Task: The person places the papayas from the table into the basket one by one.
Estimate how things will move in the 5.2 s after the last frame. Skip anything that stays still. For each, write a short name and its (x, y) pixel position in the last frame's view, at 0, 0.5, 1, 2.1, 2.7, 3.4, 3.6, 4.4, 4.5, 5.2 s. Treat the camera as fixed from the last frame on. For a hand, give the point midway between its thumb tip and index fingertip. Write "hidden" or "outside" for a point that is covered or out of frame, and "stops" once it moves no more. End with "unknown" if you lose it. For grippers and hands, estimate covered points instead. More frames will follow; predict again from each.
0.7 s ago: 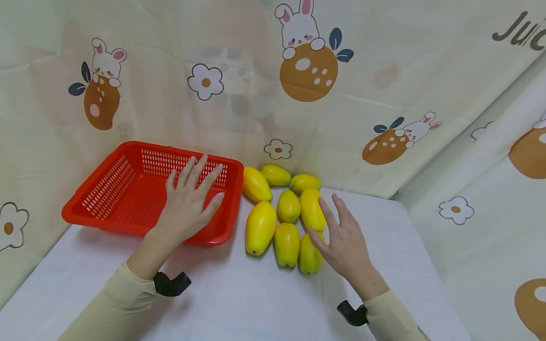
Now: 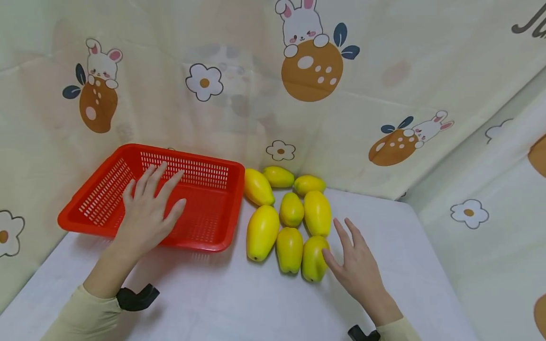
red plastic basket: (155, 198) (155, 198) (155, 198) (161, 197) (170, 194) stops
left hand: (195, 189) (146, 190) (96, 198) (103, 211) (115, 207) (121, 203) stops
right hand: (336, 233) (339, 246) (333, 257) (322, 261) (319, 255) (317, 252) (316, 252) (318, 253) (318, 252) (321, 248)

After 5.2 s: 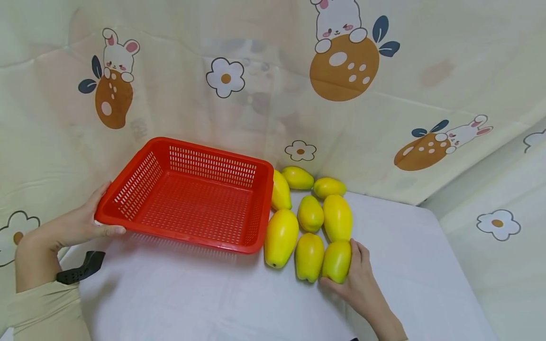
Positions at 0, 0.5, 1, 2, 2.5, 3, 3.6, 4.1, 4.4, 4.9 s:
greenish-yellow papaya: (337, 261) (340, 256) (339, 249) (340, 226) (347, 208) (338, 209) (314, 213) (302, 216) (298, 217) (284, 221)
right hand: (343, 256) (346, 250) (346, 244) (344, 222) (351, 205) (343, 206) (319, 210) (308, 212) (305, 215) (293, 219)

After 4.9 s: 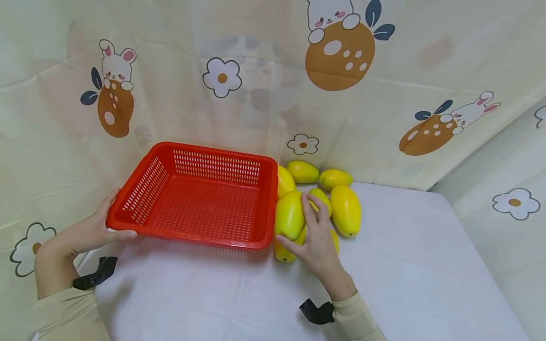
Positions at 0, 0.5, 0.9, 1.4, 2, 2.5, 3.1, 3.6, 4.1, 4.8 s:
greenish-yellow papaya: (290, 216) (283, 219) (275, 220) (263, 224) (244, 220) (235, 227) stops
right hand: (298, 213) (289, 218) (282, 224) (273, 230) (272, 230) (279, 225) (348, 196) (392, 193) (381, 209) (356, 233)

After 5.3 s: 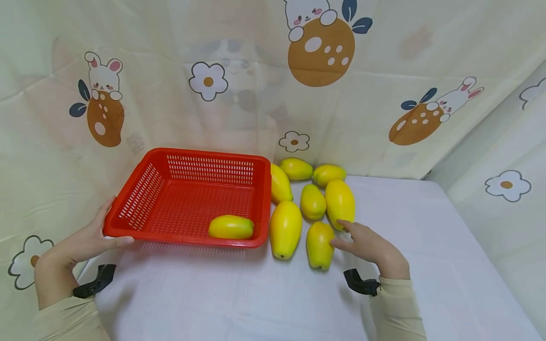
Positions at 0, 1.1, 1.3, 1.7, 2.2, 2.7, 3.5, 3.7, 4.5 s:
right hand: (340, 230) (351, 208) (349, 209) (349, 206) (345, 206) (349, 207) (359, 207) stops

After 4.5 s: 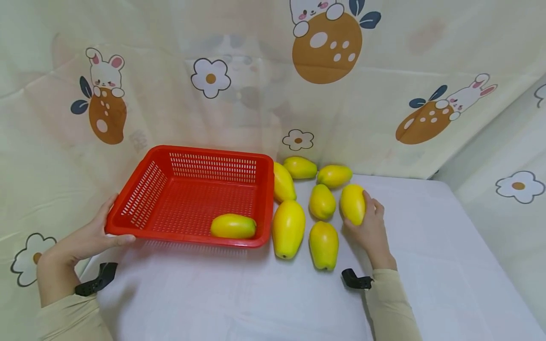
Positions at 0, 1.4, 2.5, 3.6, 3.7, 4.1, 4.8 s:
large yellow papaya: (353, 205) (350, 207) (359, 203) (366, 196) (364, 195) (359, 193) (349, 191)
right hand: (362, 204) (358, 205) (367, 201) (374, 190) (372, 190) (367, 188) (356, 190)

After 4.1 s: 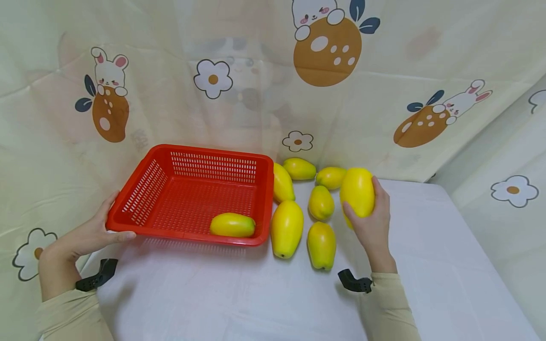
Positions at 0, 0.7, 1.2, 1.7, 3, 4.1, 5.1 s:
large yellow papaya: (357, 194) (348, 192) (337, 193) (329, 196) (304, 215) (282, 221) (269, 226)
right hand: (365, 189) (354, 191) (346, 192) (338, 195) (314, 214) (296, 223) (279, 234)

